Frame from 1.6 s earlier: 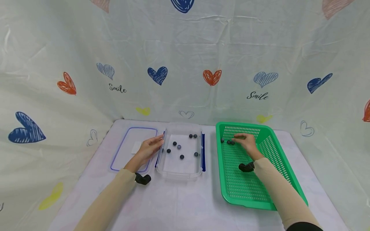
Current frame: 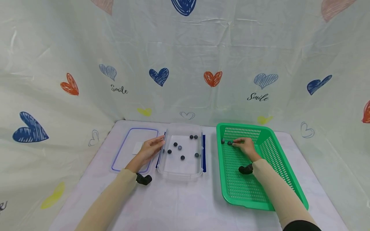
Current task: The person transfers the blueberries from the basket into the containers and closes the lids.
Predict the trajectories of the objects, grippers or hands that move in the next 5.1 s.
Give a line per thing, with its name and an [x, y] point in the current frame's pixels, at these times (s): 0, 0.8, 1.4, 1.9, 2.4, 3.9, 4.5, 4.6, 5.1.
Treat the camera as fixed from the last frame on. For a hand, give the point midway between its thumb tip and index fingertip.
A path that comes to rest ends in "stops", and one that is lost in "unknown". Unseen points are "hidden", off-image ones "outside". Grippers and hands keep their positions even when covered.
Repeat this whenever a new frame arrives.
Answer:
blueberry: [233, 143] [236, 142] [236, 141] [235, 138] [233, 137] [218, 135] [209, 135] [208, 134] [201, 135]
right hand: [232, 144] [235, 142] [236, 140] [235, 138] [233, 136] [217, 134] [209, 134] [207, 134] [202, 136]

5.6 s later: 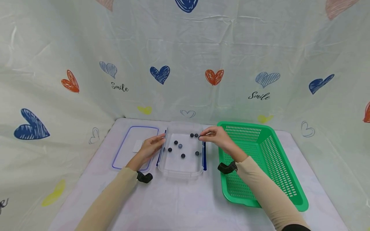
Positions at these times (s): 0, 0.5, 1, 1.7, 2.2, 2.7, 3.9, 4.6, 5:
blueberry: [199, 137] [197, 139] [177, 153] stops
right hand: [198, 138] [196, 141] [195, 140] [208, 133] [219, 131] [226, 131] [229, 135] [229, 139] [230, 141]

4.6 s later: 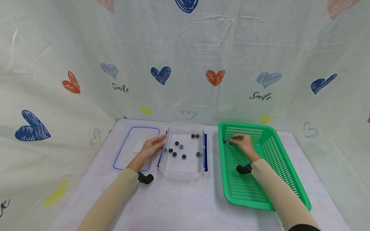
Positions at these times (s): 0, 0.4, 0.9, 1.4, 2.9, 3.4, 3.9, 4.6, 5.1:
blueberry: [231, 142] [231, 142] [231, 142] [231, 142] [233, 138] [233, 135] [234, 133] [233, 132] [231, 131]
right hand: [231, 139] [231, 141] [230, 143] [230, 142] [232, 138] [232, 136] [234, 133] [233, 132] [230, 131]

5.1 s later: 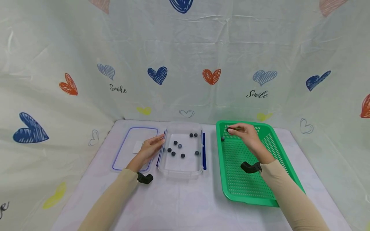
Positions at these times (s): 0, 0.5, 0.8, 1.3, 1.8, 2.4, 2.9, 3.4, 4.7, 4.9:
blueberry: [228, 130] [223, 129] [217, 130] [208, 130] [203, 131] [201, 134] [200, 135] [173, 147] stops
right hand: [228, 130] [222, 129] [217, 130] [209, 131] [204, 132] [201, 135] [199, 136] [199, 135] [222, 127] [223, 129]

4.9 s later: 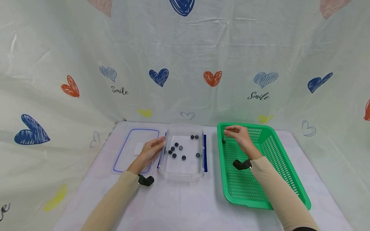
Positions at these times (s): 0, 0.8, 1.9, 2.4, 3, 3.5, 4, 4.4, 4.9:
blueberry: [224, 141] [224, 141] [224, 141] [223, 140] [225, 140] [226, 137] [228, 132] [226, 130] [218, 129]
right hand: [224, 131] [224, 137] [222, 142] [222, 142] [225, 140] [227, 137] [228, 131] [226, 129] [218, 128]

